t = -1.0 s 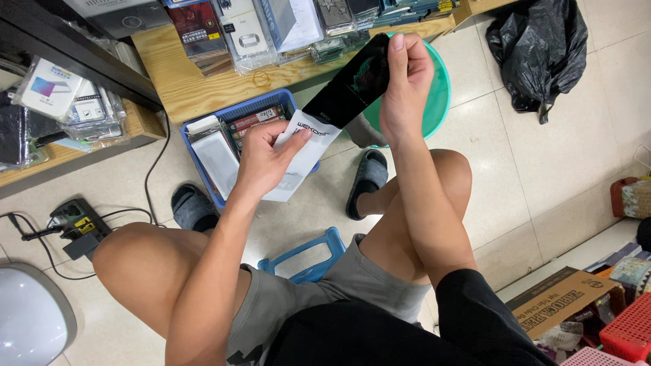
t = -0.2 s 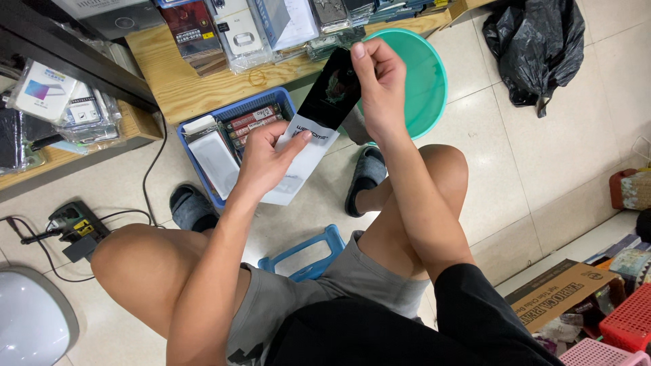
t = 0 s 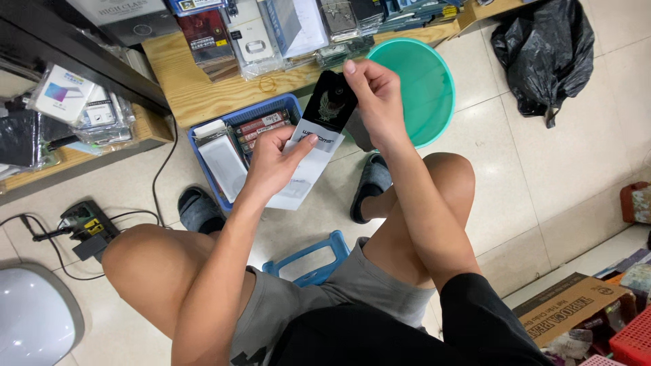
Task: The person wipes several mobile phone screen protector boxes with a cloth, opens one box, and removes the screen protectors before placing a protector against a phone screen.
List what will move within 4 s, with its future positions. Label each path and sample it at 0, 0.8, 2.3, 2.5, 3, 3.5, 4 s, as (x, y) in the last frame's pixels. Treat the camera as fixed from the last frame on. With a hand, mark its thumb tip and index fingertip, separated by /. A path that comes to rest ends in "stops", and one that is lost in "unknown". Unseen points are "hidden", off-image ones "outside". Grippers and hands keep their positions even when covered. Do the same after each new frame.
black screen protector: (329, 106) (314, 114) hidden hidden hidden hidden hidden
white printed protector sleeve: (303, 165) (299, 160) (297, 150) (298, 153) (304, 127) (299, 125) (299, 130)
left hand: (314, 136)/(307, 153) (307, 126)/(307, 138) (314, 146)/(307, 134) (315, 148)/(307, 136) (323, 156)/(272, 94) (313, 149)/(276, 96) (317, 156)/(281, 99)
right hand: (349, 62)/(358, 93) (314, 124)/(313, 108) (304, 127)/(312, 104) (303, 138)/(309, 108) (313, 118)/(318, 98) (305, 121)/(310, 107) (305, 125)/(306, 120)

